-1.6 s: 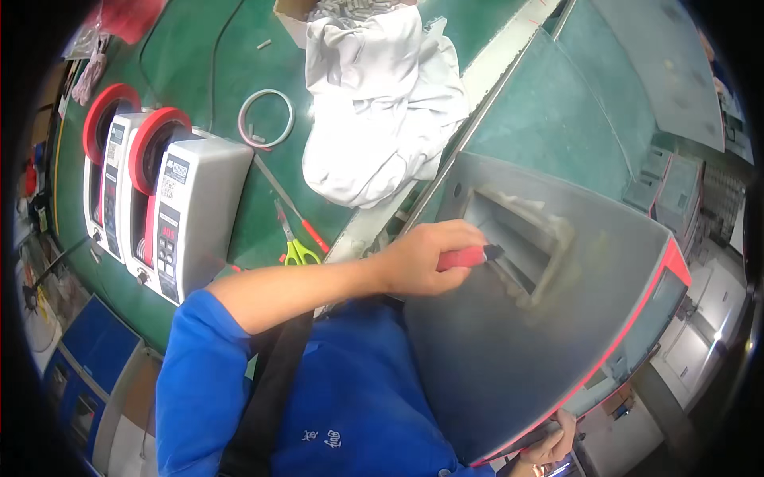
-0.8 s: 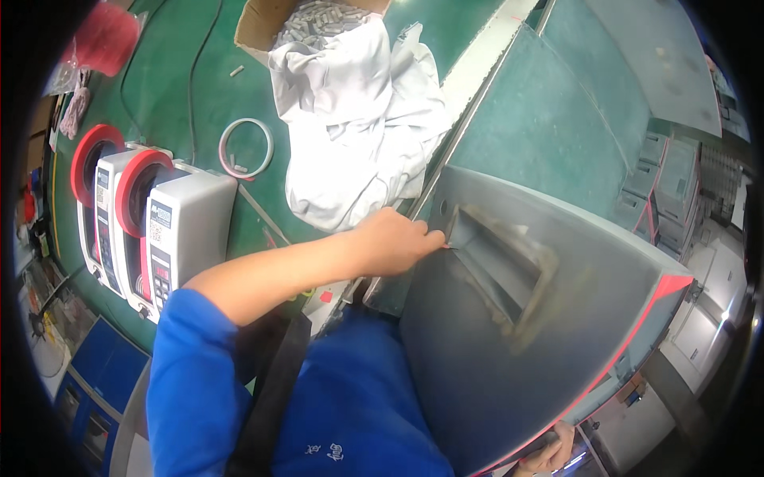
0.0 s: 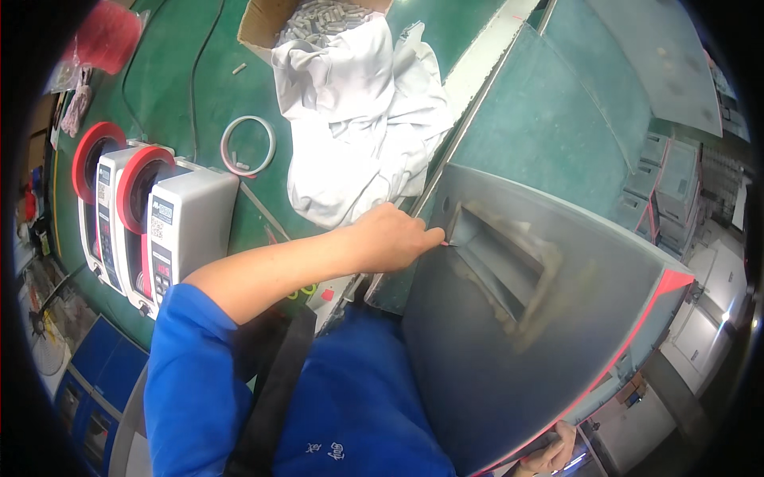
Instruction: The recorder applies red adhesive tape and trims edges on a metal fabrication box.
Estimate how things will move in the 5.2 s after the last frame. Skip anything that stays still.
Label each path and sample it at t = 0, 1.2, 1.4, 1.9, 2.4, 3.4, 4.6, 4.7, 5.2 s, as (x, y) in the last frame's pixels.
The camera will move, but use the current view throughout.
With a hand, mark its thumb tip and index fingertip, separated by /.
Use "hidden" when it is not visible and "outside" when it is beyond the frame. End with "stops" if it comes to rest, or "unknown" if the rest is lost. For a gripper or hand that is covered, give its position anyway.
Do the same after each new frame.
grey metal box with red-taped rim: (537, 322) (545, 313) (549, 310) (547, 315) (546, 313) (547, 311) (546, 311) (549, 317) (557, 313)
red utility knife: (439, 241) (478, 275) (468, 259) (447, 243) (451, 247) (454, 243) (484, 281) (495, 303) (510, 280)
left hand: (417, 245)/(422, 239) (474, 293)/(485, 270) (463, 272)/(470, 254) (433, 251)/(437, 242) (437, 259)/(437, 249) (440, 258)/(445, 247) (473, 293)/(490, 276) (488, 315)/(502, 299) (534, 246)/(545, 268)

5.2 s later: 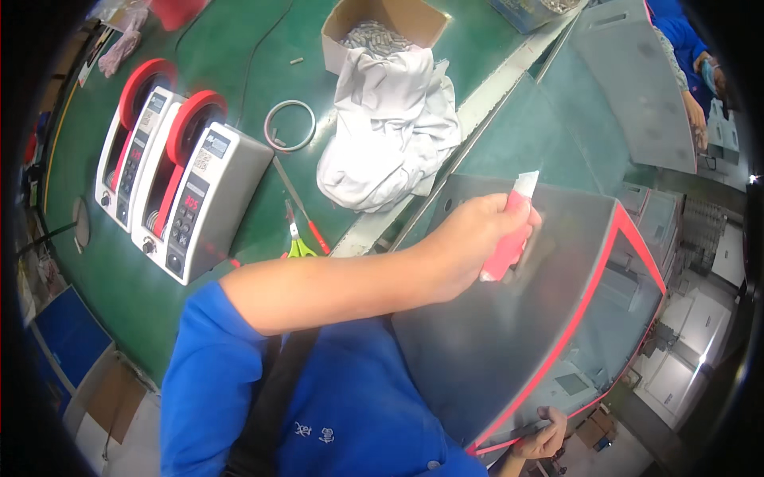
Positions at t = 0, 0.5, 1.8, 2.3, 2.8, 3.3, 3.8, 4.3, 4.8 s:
grey metal box with red-taped rim: (537, 316) (549, 323) (575, 307) (606, 401) (614, 407) (597, 368) (596, 362) (593, 357) (574, 351)
red utility knife: (510, 233) (476, 259) hidden (646, 396) (637, 354) (563, 310) (565, 300) (560, 309) (560, 318)
left hand: (527, 204)/(534, 225) (498, 233)/(507, 230) (336, 353)/(310, 324) (665, 405)/(679, 379) (620, 402)/(638, 385) (565, 412)/(582, 397) (572, 420)/(581, 401) stops
right hand: (556, 424)/(547, 413) (541, 429)/(544, 413) (658, 281)/(649, 278) (647, 377)/(662, 359) (633, 356)/(637, 351) (566, 312)/(555, 312) (568, 303)/(560, 300) (564, 312)/(558, 306) (560, 322)/(559, 320)

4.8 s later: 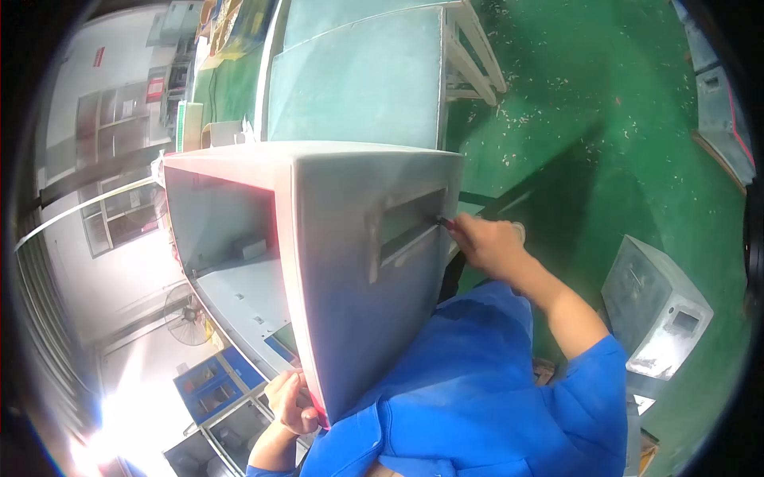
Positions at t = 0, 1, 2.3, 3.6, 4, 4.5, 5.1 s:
grey metal box with red-taped rim: (313, 268) (313, 258) (284, 300) (284, 306) (279, 303) stops
red utility knife: (451, 224) (455, 216) (444, 211) (456, 193) (441, 202) (453, 198) (451, 222)
left hand: (316, 413)/(294, 372) (315, 410)/(310, 371) (314, 413)/(297, 368) stops
right hand: (453, 230)/(463, 228) (460, 226)/(462, 219) (435, 220)/(434, 212) (449, 198)/(456, 187) (431, 168)/(403, 175) (441, 166)/(414, 170) (434, 201)/(419, 211)

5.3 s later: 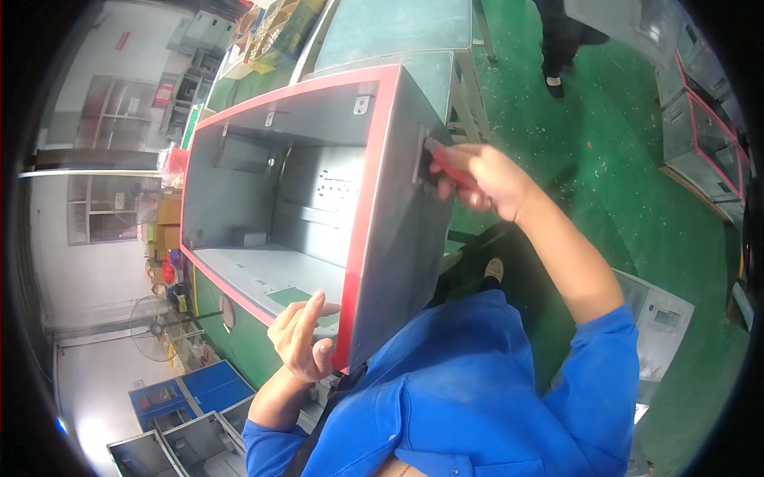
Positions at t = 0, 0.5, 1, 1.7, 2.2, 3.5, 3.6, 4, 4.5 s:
grey metal box with red-taped rim: (322, 212) (322, 215) (320, 217) (322, 216) (306, 214) (357, 104) (373, 59) outside outside
red utility knife: (451, 167) (441, 160) (435, 167) (445, 140) (467, 179) hidden hidden (351, 137) (232, 224)
left hand: (333, 340)/(319, 290) (334, 338)/(320, 290) (335, 337)/(322, 290) (336, 337)/(322, 289) (341, 347)/(330, 301) (247, 187)/(235, 166) (253, 141)/(243, 124) (276, 202)/(286, 183) (287, 284)/(297, 270)
right hand: (442, 152)/(439, 176) (440, 156)/(436, 179) (454, 166)/(444, 152) (458, 139)/(449, 127) (470, 182)/(471, 172) (516, 181)/(536, 188) (538, 122)/(546, 126) (362, 122)/(370, 127) (250, 224)/(255, 216)

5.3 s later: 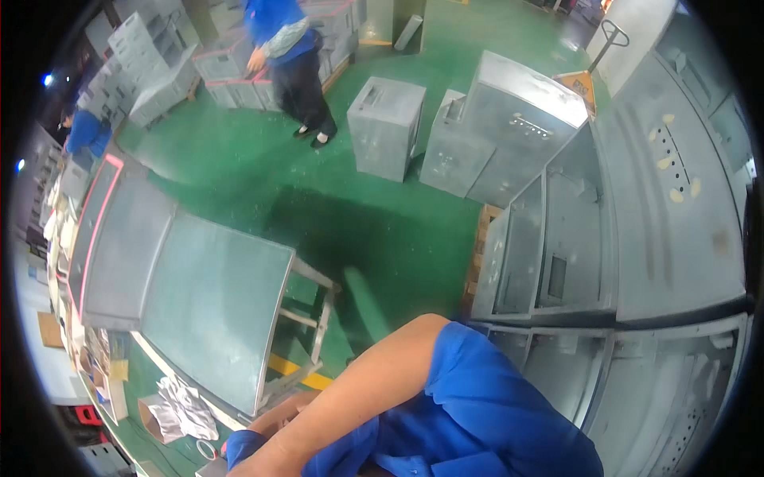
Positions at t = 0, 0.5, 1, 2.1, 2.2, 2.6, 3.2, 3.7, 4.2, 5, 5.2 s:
plain grey metal box: (386, 126) (386, 126) (386, 126) (390, 125) (389, 125) (364, 116) (336, 79) (327, 82) (233, 150) (178, 278) (173, 284)
left hand: (313, 396)/(313, 391) (333, 315)/(332, 316) (336, 228)/(335, 234) (397, 169)/(392, 177) (398, 171)/(393, 180) (387, 176)/(381, 184) (295, 169)/(303, 182) (295, 173)/(302, 171) (166, 277)/(182, 284) (205, 412)/(204, 397) (205, 411)/(206, 399)
right hand: outside (422, 419)/(349, 427) (373, 83)/(368, 80) (369, 111)/(376, 113) (370, 111)/(376, 114) (367, 105)/(372, 107) (347, 19)/(337, 25) outside/(332, 4) (307, 8)/(300, 19) (242, 124)/(239, 136) (238, 149)/(235, 159)

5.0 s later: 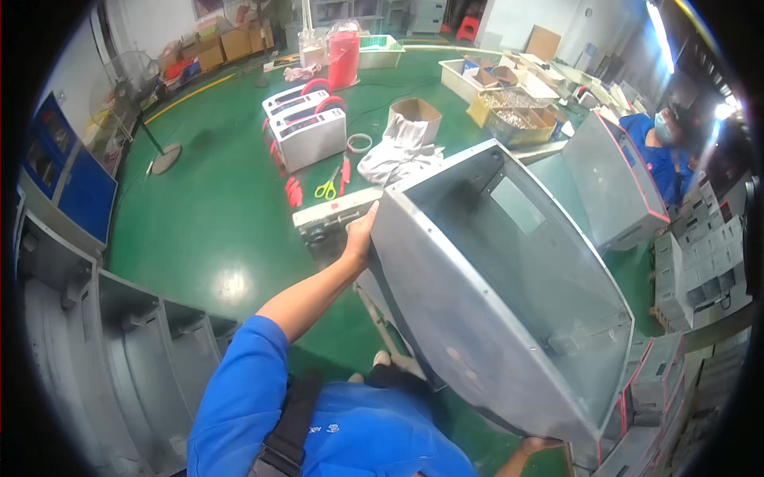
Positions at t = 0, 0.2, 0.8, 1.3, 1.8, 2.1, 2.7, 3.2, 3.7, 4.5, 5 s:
plain grey metal box: (501, 292) (505, 271) (503, 293) (465, 163) (511, 261) (515, 280) (512, 283) (534, 303) stops
white cloth rag: (400, 155) (400, 155) (405, 161) (496, 89) (552, 192) (635, 329) (514, 407) (436, 181) (565, 365) (405, 150) (399, 157)
left hand: (372, 207)/(387, 217) (381, 196)/(392, 205) (387, 182)/(396, 166) (459, 96)/(473, 71) (430, 218)/(450, 211) (426, 209)/(449, 205) (438, 203)/(461, 200) (360, 174)/(384, 161) (293, 183)/(304, 181) (273, 169)/(280, 167) (271, 138)/(270, 140)
right hand: (571, 433)/(568, 418) (557, 416)/(554, 402) (553, 458)/(556, 445) (469, 77)/(495, 78) (572, 208)/(583, 201) (637, 328)/(645, 329) (500, 401)/(517, 409) (385, 191)/(413, 170) (573, 370)/(595, 386) (390, 157)/(411, 134) (337, 267)/(343, 264)

